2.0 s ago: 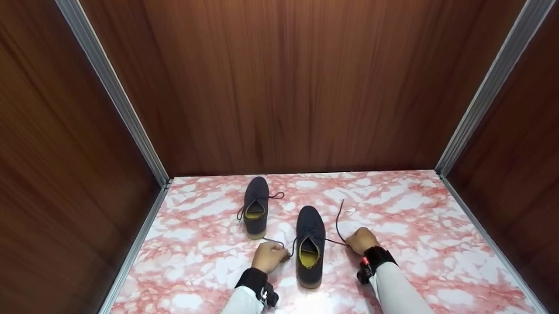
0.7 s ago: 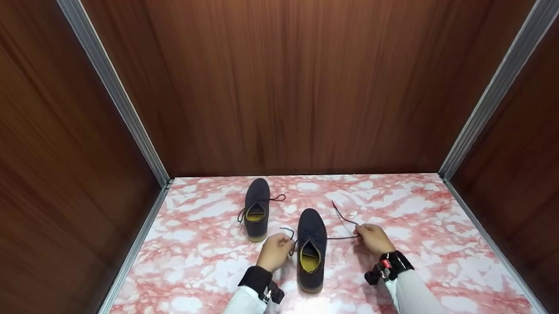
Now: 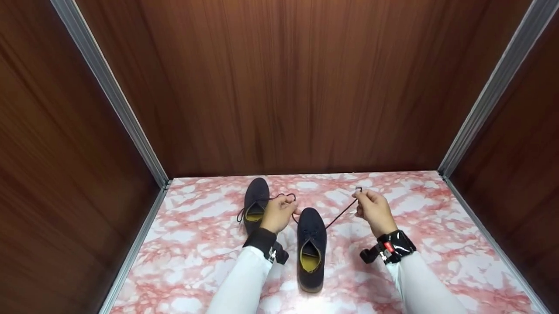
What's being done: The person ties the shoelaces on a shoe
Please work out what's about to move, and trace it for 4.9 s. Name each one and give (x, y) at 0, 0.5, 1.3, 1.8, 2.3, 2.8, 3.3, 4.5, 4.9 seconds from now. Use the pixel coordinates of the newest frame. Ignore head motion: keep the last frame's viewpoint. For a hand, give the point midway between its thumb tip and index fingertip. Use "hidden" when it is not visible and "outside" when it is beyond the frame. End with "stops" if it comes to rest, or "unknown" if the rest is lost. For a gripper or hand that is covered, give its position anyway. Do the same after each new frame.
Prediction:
dark shoelace: (312, 234) (327, 227) (326, 229) (318, 235) (319, 233) (317, 233) (315, 230) stops
right hand: (358, 193) (359, 188) (336, 180) (335, 186) (338, 220) (334, 237) (339, 236) (348, 234) (344, 227)

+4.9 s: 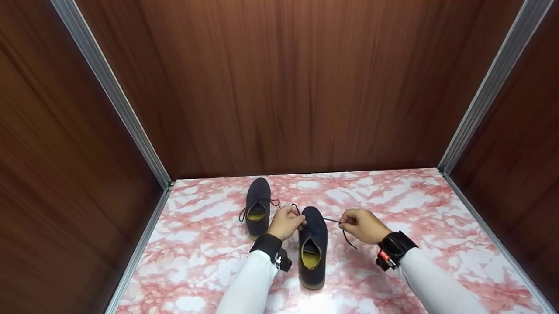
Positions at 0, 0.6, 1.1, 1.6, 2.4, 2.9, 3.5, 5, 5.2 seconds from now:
left hand: (306, 215) (304, 219) (308, 217) (307, 218) (302, 224) (302, 226) (303, 227) (301, 222) (301, 217)
right hand: (345, 224) (330, 216) (321, 213) (316, 220) (331, 222) (331, 225) (328, 228) (355, 191) (347, 195)

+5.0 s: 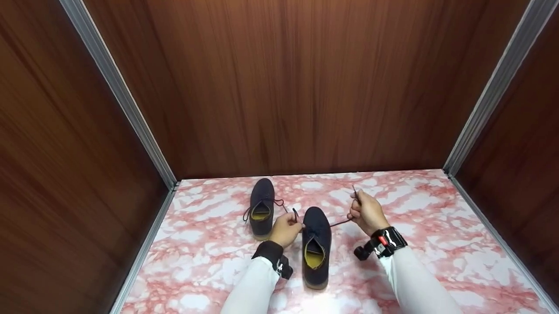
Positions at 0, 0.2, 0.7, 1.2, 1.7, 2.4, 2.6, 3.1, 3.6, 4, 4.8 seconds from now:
left hand: (305, 222) (305, 217) (305, 203) (304, 200) (300, 204) (297, 209) (294, 211) (294, 217) (296, 216) (297, 216) (299, 211)
right hand: (358, 191) (350, 196) (343, 195) (340, 200) (349, 202) (360, 208) (359, 211) (359, 215) (351, 219) (349, 216) (352, 211)

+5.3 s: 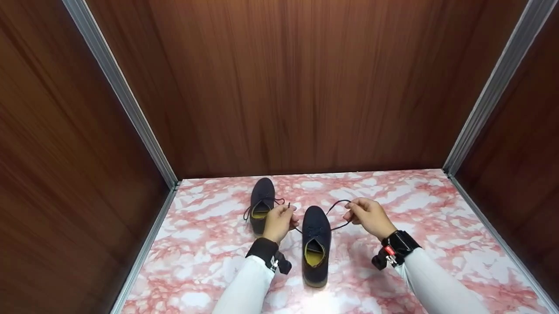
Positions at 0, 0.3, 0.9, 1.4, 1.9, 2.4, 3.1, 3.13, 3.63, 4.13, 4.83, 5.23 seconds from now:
dark shoelace: (317, 234) (316, 234) (317, 234) (316, 235) (316, 235) (304, 229) (305, 230) (305, 230) (302, 234) stops
left hand: (300, 206) (300, 204) (299, 207) (299, 218) (299, 233) (303, 235) (304, 232) (304, 232) (301, 233) (295, 232) (293, 244) (293, 244)
right hand: (351, 203) (349, 201) (343, 203) (342, 200) (339, 195) (308, 195) (317, 226) (316, 228) (311, 245) (314, 242) stops

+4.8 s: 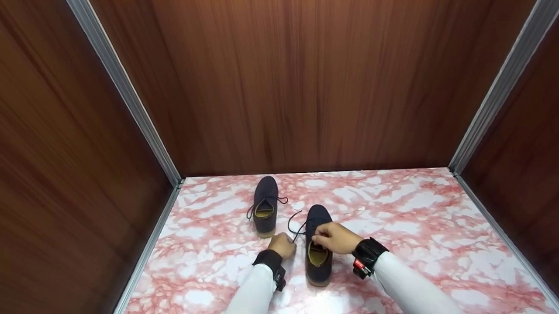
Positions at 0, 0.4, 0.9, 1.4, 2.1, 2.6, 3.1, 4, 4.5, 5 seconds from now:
dark shoelace: (304, 232) (303, 232) (305, 231) (307, 229) (313, 231) (317, 233) (316, 231) (317, 227) stops
left hand: (296, 243) (297, 242) (297, 244) (299, 241) (320, 245) (338, 259) (312, 236) (312, 213) (322, 216) (318, 217)
right hand: (320, 239) (320, 237) (321, 226) (326, 221) (333, 218) stops

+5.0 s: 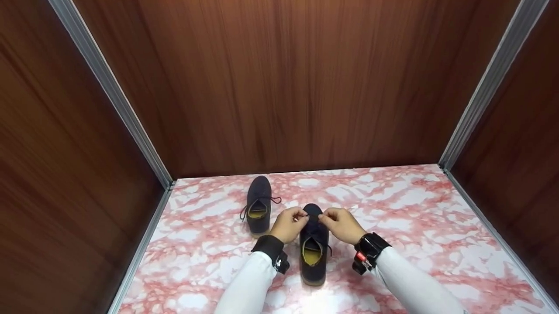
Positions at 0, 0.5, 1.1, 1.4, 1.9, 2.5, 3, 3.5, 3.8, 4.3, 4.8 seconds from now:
left hand: (312, 216) (308, 218) (307, 222) stops
right hand: (325, 218) (317, 236) (321, 236) (324, 235) (325, 236) (329, 233) (325, 227) (318, 222) (318, 225) stops

